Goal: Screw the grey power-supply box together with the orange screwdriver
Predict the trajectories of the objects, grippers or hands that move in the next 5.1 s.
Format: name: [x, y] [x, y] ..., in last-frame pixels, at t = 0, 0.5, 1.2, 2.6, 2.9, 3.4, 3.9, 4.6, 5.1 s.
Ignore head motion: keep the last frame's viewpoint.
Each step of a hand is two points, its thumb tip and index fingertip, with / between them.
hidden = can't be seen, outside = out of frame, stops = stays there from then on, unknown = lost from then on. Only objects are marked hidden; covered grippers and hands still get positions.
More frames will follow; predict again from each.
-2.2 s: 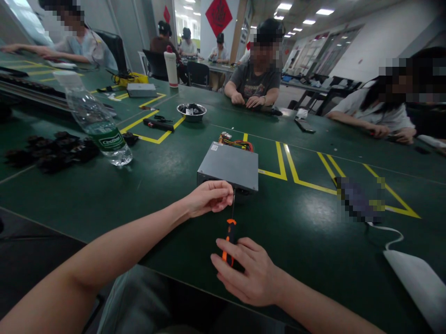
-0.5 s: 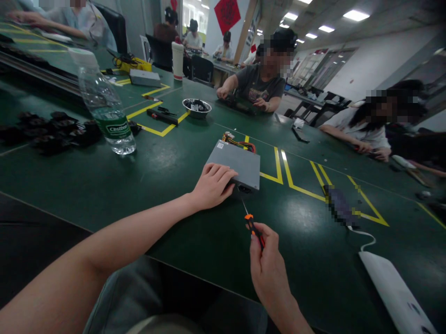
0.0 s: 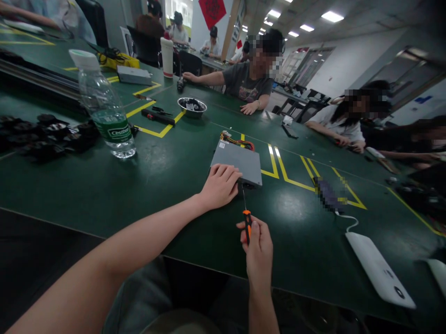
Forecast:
orange and black screwdriver: [248, 221] [239, 222] [245, 222] [247, 222] stops
right hand: [252, 221]/[246, 219] [241, 216]/[235, 213] [245, 213]/[244, 220] [246, 216]/[245, 216] [248, 215]/[242, 211] [248, 214]/[243, 213] [248, 220]/[246, 220] [247, 218]/[244, 219] [248, 215]/[245, 217]

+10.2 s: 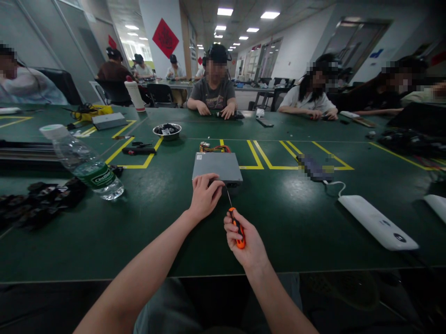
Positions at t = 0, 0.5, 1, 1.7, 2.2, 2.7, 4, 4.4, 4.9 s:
left hand: [219, 187]/[223, 184] [216, 184]/[219, 188] [218, 184]/[218, 189] [217, 185]/[221, 184] [218, 186]/[222, 177] [219, 187]/[224, 178] [217, 188]/[225, 179] [218, 191]/[225, 178] [217, 202]/[222, 179]
right hand: [233, 213]/[230, 213] [237, 214]/[234, 212] [234, 230]/[237, 210] [239, 226]/[238, 209] [243, 224]/[238, 212] [239, 226]/[234, 216] [242, 226]/[240, 219] [232, 226]/[238, 230] [223, 226]/[231, 223]

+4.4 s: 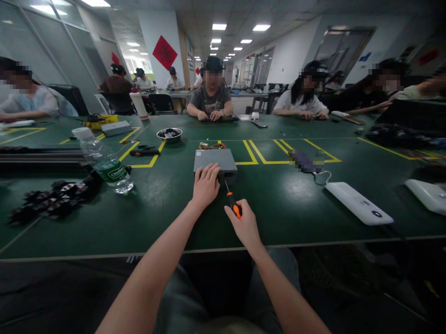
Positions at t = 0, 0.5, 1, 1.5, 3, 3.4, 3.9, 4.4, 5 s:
left hand: [216, 180]/[222, 169] [216, 190]/[219, 170] [217, 189]/[218, 169] [221, 181]/[219, 169] [219, 175]/[218, 169] stops
right hand: [228, 206]/[234, 211] [221, 208]/[228, 207] [225, 204]/[230, 204] [228, 201]/[231, 201] [226, 193]/[229, 200] [232, 194]/[236, 199] stops

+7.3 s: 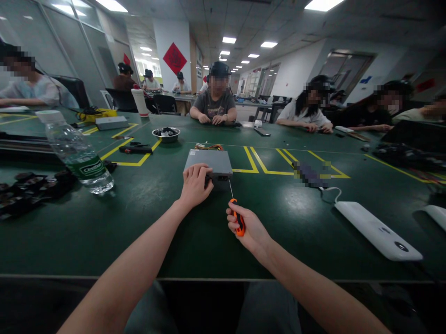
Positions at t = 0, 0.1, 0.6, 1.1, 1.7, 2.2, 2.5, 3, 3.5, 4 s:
orange and black screwdriver: [236, 210] [237, 210] [236, 209] [235, 210] [235, 209] [234, 208] [234, 208] [234, 209] [225, 213] [224, 210]
right hand: [231, 203]/[233, 206] [232, 203]/[233, 206] [231, 202]/[233, 205] [230, 202]/[231, 205] [234, 200]/[230, 205] [233, 199]/[229, 204] [231, 200]/[230, 204] [233, 199]/[226, 203] [223, 201]/[220, 210] [220, 199]/[218, 208]

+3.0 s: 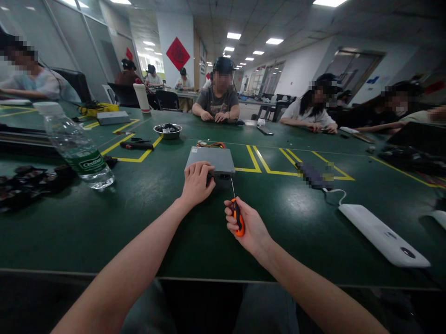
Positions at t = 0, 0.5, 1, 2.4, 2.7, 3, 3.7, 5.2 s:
orange and black screwdriver: [236, 209] [227, 213] stops
right hand: [235, 199]/[228, 203] [224, 201]/[221, 210] [221, 198]/[219, 207] [221, 201]/[224, 204] [225, 199]/[219, 204] [223, 202]/[226, 208] [224, 201]/[220, 207] [224, 202]/[219, 205]

